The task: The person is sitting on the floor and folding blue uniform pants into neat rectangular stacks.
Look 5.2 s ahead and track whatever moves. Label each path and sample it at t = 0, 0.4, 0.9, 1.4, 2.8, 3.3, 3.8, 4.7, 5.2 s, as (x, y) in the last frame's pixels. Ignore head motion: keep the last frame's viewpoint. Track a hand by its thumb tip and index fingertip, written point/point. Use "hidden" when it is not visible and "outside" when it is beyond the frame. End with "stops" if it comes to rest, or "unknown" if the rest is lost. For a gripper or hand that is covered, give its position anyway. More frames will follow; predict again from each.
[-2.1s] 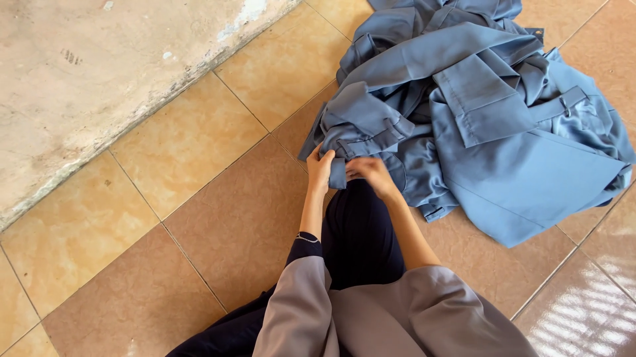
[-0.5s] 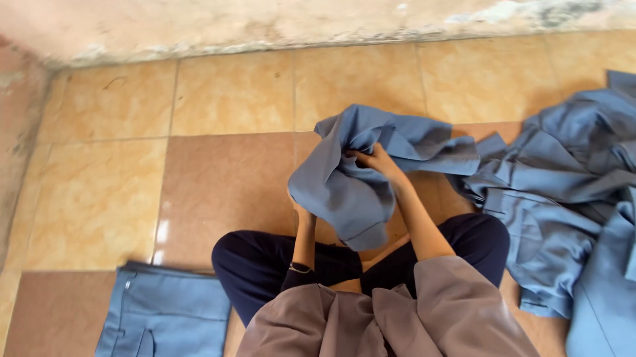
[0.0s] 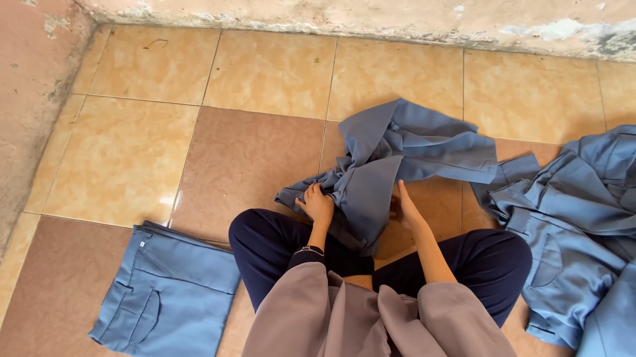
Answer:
blue uniform pants: (388, 159) (391, 159) (411, 147) (403, 151) (398, 141) (391, 140) (364, 159) (358, 163) (438, 62)
left hand: (319, 195)/(321, 184) (342, 185)/(330, 167) (343, 188)/(345, 178) (374, 211)/(367, 164) (379, 198)/(367, 162) (348, 181)/(364, 159) (325, 177)/(307, 160) (316, 177)/(296, 169) (252, 80)/(236, 72)
right hand: (399, 173)/(382, 190) (388, 196)/(387, 199) (465, 159)/(444, 155) (391, 181)/(407, 153) (378, 184)/(375, 167) (389, 179)/(395, 157) (380, 182)/(384, 164) (370, 181)/(374, 168) (602, 47)/(604, 37)

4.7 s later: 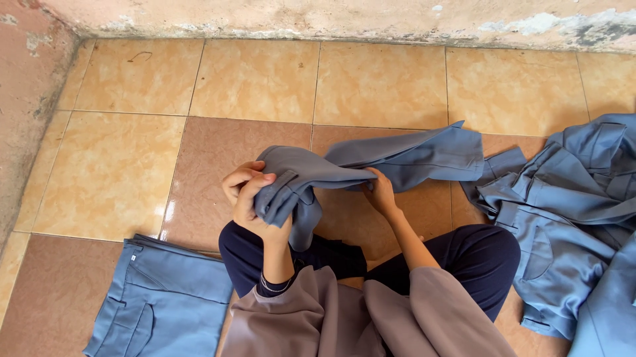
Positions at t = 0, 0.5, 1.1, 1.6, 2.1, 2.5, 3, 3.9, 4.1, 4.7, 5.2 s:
blue uniform pants: (343, 167) (408, 66) (377, 150) (372, 146) (326, 160) (312, 154) (313, 158) (331, 80) (330, 116) (329, 143) (288, 147)
left hand: (295, 184)/(274, 176) (231, 90)/(214, 84) (280, 194)/(275, 163) (309, 152)/(311, 150) (265, 110)/(255, 113) (269, 116)/(266, 117) (248, 118)/(246, 114) (161, 65)/(164, 68) (221, 155)/(226, 151) (313, 184)/(310, 164) (252, 184)/(245, 170)
right hand: (359, 183)/(363, 170) (562, 44)/(563, 34) (418, 177)/(419, 174) (428, 166)/(429, 171) (449, 170)/(445, 177) (401, 210)/(414, 209) (451, 184)/(453, 188) (598, 111)/(594, 106) (486, 166)/(485, 168) (444, 199)/(447, 193) (434, 184)/(435, 186)

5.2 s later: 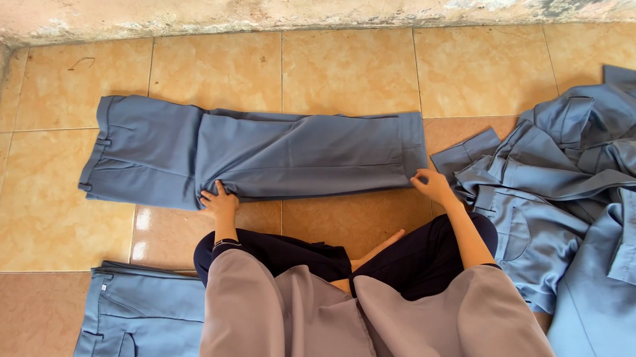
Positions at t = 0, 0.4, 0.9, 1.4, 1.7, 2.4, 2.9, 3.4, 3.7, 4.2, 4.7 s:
blue uniform pants: (258, 154) (260, 156) (262, 156) (262, 156) (262, 155) (290, 151) (274, 152) (263, 152) (263, 151) (250, 153) (296, 161)
left hand: (226, 195)/(217, 180) (288, 196)/(278, 171) (299, 203)/(281, 174) (298, 204)/(290, 178) (298, 204)/(290, 177) (299, 202)/(297, 193) (323, 187)/(323, 181) (349, 183)/(343, 174) (340, 178)/(333, 173) (293, 185)/(282, 179) (340, 195)/(334, 187)
right hand: (412, 178)/(414, 179) (387, 171)/(404, 166) (392, 172)/(405, 164) (415, 172)/(426, 164) (413, 174)/(433, 169) (455, 166)/(466, 174) (396, 164)/(400, 164) (359, 200)/(356, 189) (355, 199)/(354, 185) (361, 186)/(369, 179) (423, 174)/(422, 177)

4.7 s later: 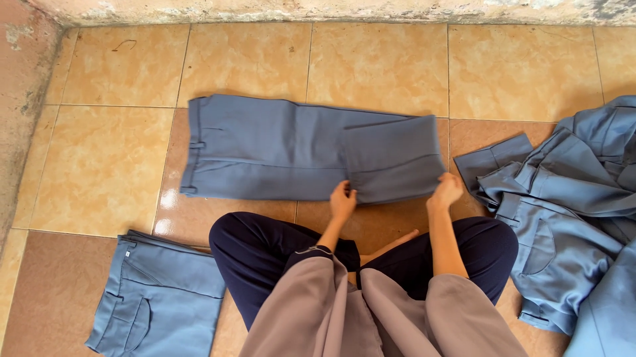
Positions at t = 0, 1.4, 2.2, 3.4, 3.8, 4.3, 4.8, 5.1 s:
blue uniform pants: (313, 152) (347, 159) (334, 159) (353, 161) (366, 163) (351, 163) (360, 170) (391, 141)
left hand: (354, 190)/(349, 182) (345, 188)/(338, 170) (379, 174)/(373, 170) (337, 180)/(332, 174) (353, 174)/(349, 171) (297, 179)/(289, 178) (303, 179)/(297, 179) (305, 178)/(307, 176)
right hand: (441, 176)/(439, 179) (454, 175)/(463, 177) (382, 188)/(389, 182) (419, 179)/(423, 177) (436, 173)/(440, 176) (404, 170)/(416, 168) (396, 182)/(404, 171) (412, 138)/(436, 108)

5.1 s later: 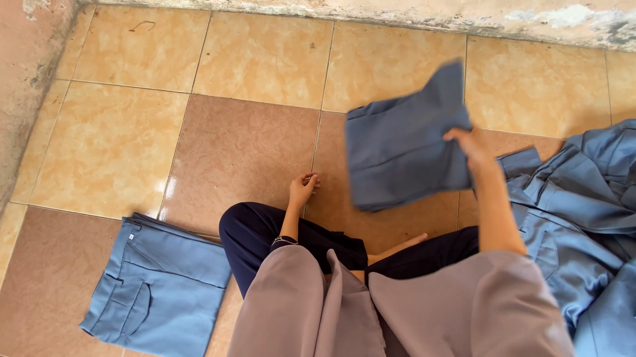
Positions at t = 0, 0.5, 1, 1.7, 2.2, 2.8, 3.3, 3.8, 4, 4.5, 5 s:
blue uniform pants: (407, 146) (394, 125) (379, 163) (379, 169) (362, 163) (364, 163) (380, 161) (376, 160) (377, 163) (382, 159) (305, 137)
left hand: (316, 176)/(317, 174) (311, 165)/(313, 165) (373, 197)/(361, 170) (333, 179)/(317, 174) (320, 174)/(307, 169) (321, 161)/(312, 159) (330, 165)/(322, 162) (333, 161)/(320, 163) (342, 161)/(329, 167) (343, 145)/(341, 147) (237, 146)/(247, 161)
right hand: (430, 144)/(455, 117) (393, 169)/(385, 158) (382, 218)/(380, 213) (409, 180)/(435, 165) (403, 169)/(418, 157) (411, 160)/(414, 156) (428, 173)/(436, 170) (407, 174)/(427, 170) (406, 169)/(418, 175) (416, 160)/(427, 163) (350, 135)/(365, 119)

